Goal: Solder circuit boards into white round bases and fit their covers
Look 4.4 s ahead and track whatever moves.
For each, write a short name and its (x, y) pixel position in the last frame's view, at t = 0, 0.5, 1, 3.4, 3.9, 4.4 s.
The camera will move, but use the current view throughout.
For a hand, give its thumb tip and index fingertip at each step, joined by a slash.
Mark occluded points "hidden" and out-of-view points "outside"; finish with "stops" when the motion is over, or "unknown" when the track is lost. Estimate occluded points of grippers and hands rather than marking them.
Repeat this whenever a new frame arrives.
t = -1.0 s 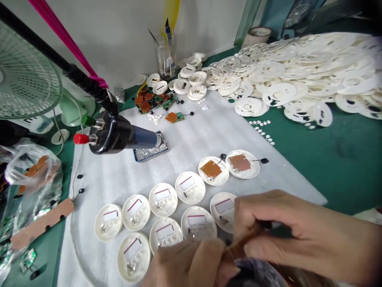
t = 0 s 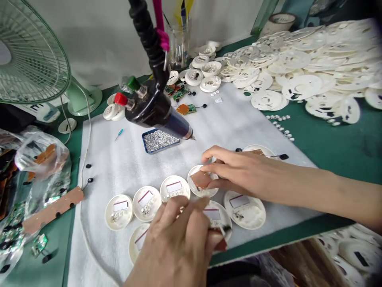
brown circuit board: (218, 239) (213, 218) (213, 251) (170, 191) stops
brown circuit board: hidden hidden hidden (109, 251) (148, 260) outside
brown circuit board: hidden hidden hidden (48, 279) (107, 268) hidden
left hand: (206, 230)/(207, 232) (203, 210)/(207, 203) (208, 236)/(212, 257) (71, 282)/(86, 272) (117, 272)/(129, 257) outside
right hand: (215, 180)/(208, 175) (229, 169)/(216, 179) (224, 260)/(208, 243) (147, 273)/(131, 265) (173, 253)/(155, 252) outside/(184, 286)

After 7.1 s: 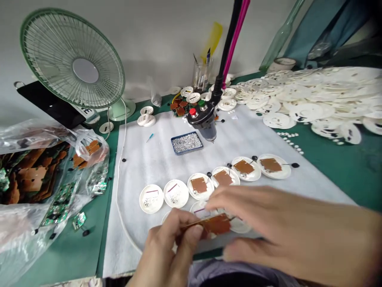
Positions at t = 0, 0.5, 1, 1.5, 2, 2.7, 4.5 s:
brown circuit board: (216, 224) (193, 225) (175, 193) stops
brown circuit board: (191, 229) (180, 259) (178, 242) (177, 229) (169, 226) (150, 198) (151, 198)
left hand: (197, 227)/(197, 236) (188, 223)/(185, 253) unknown
right hand: (229, 218)/(229, 212) (197, 236)/(187, 216) (176, 196)/(175, 191) (183, 196)/(179, 193) (178, 237)/(169, 218) (158, 202)/(163, 195) (301, 260)/(281, 244)

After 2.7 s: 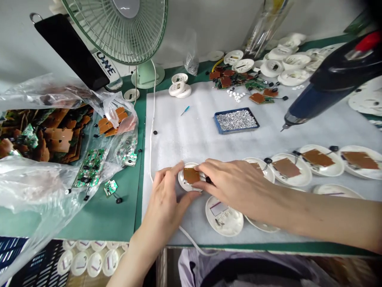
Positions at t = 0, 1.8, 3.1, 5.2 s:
brown circuit board: hidden outside hidden (377, 206)
left hand: (197, 191)/(188, 167) outside outside outside
right hand: (198, 181)/(202, 174) outside unknown

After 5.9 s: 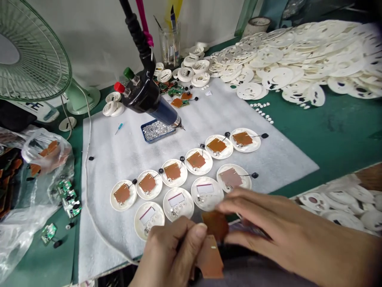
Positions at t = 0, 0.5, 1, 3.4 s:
brown circuit board: (215, 225) (204, 191) (205, 191) hidden
brown circuit board: (209, 257) (209, 247) (211, 247) (175, 206)
left hand: (199, 225)/(197, 255) (213, 218)/(205, 223) (211, 219)/(206, 226) unknown
right hand: (228, 226)/(218, 207) (217, 194)/(205, 186) (217, 193)/(209, 186) (182, 209)/(181, 197)

